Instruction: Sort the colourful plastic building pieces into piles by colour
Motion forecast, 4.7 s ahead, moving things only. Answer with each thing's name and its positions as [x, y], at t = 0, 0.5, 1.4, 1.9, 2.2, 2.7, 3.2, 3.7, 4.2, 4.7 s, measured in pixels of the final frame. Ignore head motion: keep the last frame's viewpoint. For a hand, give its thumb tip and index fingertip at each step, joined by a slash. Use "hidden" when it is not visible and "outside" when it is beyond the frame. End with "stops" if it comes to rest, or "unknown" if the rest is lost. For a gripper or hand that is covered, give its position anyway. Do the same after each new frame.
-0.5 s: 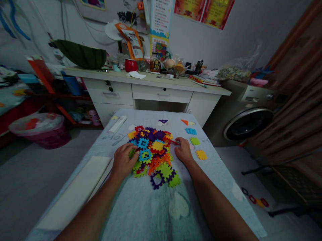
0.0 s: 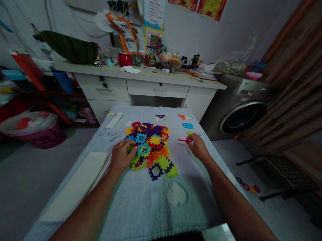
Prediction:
red triangle piece: [185, 141] [198, 159] [205, 163] stops
lime green square tile: [163, 163] [163, 163] [163, 163] [163, 162] [179, 146] [193, 134] stops
yellow square tile: [155, 140] [155, 140] [155, 140] [155, 140] [155, 140] [155, 140] [155, 140] [154, 138] [194, 140] [199, 146]
right hand: [189, 142]/[186, 142] [200, 165]/[198, 159] [165, 173]/[162, 157] [163, 173]/[162, 156] [179, 152]/[179, 139] [195, 137]/[198, 130] [182, 139]/[180, 133] [156, 143]/[156, 141] [198, 137]/[197, 137] [205, 145]/[205, 145]

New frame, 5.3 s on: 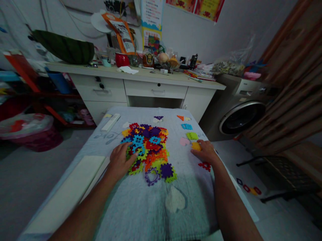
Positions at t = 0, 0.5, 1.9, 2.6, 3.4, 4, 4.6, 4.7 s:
light blue plastic tile: [155, 140] [155, 140] [154, 142] [183, 125] [186, 127] stops
red square frame piece: hidden hidden hidden hidden [163, 133] [177, 129] [203, 161] [202, 164]
solid purple square tile: [167, 171] [167, 171] [167, 171] [164, 164] [154, 155] [153, 158] stops
left hand: [136, 153]/[133, 144] [136, 152]/[133, 144] [161, 182]/[165, 163] [162, 172]/[166, 169] [153, 160]/[155, 159] [151, 158]/[151, 155] [133, 146]/[131, 141] [133, 146]/[131, 141]
right hand: [193, 149]/[197, 142] [195, 148]/[199, 143] [153, 146]/[152, 142] [186, 124]/[186, 123] [165, 136]/[164, 134] [179, 129]/[180, 128] [207, 163]/[206, 162] [205, 168]/[204, 163]

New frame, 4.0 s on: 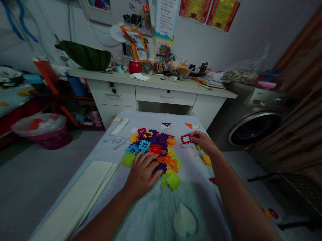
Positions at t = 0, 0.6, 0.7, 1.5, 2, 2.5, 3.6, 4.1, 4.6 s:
red square frame piece: [186, 139] [215, 176] [214, 179] [218, 179] [221, 179] hidden hidden hidden hidden
small red toothed piece: hidden [172, 138] [172, 138] [172, 138] [172, 137] [178, 127] [215, 176] [212, 179] [213, 180]
left hand: [160, 170]/[160, 165] [141, 155]/[140, 149] [142, 155]/[140, 149] [142, 155]/[140, 149] [141, 152]/[140, 148] [141, 152]/[140, 148] [142, 153]/[141, 150] stops
right hand: [189, 139]/[190, 138] [220, 179]/[218, 178] [217, 185]/[215, 179] [193, 163]/[191, 156] [174, 137]/[172, 136] [181, 127]/[180, 127] [220, 176]/[218, 174] [211, 182]/[208, 173] [168, 166]/[166, 158]

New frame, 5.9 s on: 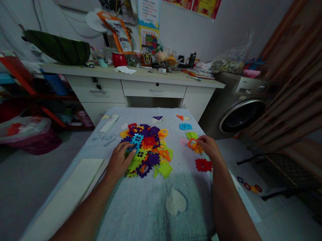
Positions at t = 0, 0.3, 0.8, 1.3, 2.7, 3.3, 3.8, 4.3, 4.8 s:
orange square frame piece: [194, 145] [195, 144] [179, 130] [180, 116] stops
purple plastic tile: hidden hidden hidden [154, 130] [158, 125] [167, 115] [157, 117] [161, 117] [161, 117]
red cut-out tile: [132, 126] [132, 126] [132, 126] [132, 126] [132, 126] [132, 126] [132, 126] [132, 126] [127, 133]
left hand: [135, 150]/[134, 147] [135, 150]/[134, 147] [135, 150]/[133, 146] [135, 150]/[134, 147] [136, 150]/[134, 146] [135, 150]/[135, 146] [134, 147]/[134, 144] [132, 146]/[126, 138] [133, 147]/[127, 138]
right hand: [198, 142]/[197, 142] [197, 141]/[197, 142] [183, 130]/[184, 130] [182, 116]/[184, 117] [161, 126]/[161, 124] [168, 118]/[168, 116] [161, 117]/[159, 117] [129, 126]/[131, 127] [134, 130]/[133, 131]

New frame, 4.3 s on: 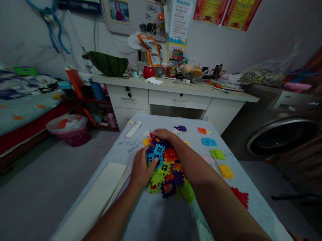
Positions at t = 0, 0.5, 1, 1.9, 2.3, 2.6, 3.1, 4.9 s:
red cut-out tile: [152, 135] [149, 141] [148, 139] [208, 153] [233, 192] [234, 199] hidden [237, 197]
purple plastic tile: hidden hidden hidden hidden hidden hidden [166, 145] [179, 129]
right hand: [152, 134]/[152, 135] [156, 139]/[154, 140] [151, 140]/[147, 138] [209, 153]/[208, 151] [238, 192]/[230, 188] [241, 207]/[228, 194] [220, 191]/[213, 178] [182, 131]/[183, 130]

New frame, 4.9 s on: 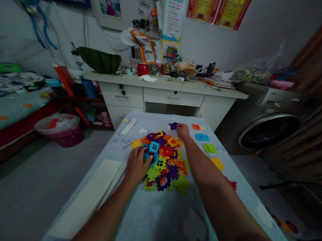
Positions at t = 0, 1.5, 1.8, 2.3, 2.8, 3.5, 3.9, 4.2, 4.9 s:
purple square frame piece: hidden [153, 136] [153, 136] [153, 136] [168, 125] [173, 123] [175, 126] stops
right hand: [177, 127]/[177, 126] [183, 127]/[183, 126] [181, 130]/[179, 127] [159, 138]/[153, 134] [171, 126]/[171, 125] [171, 129]/[168, 126] [162, 138]/[158, 134] [158, 140]/[155, 138] [165, 132]/[165, 131]

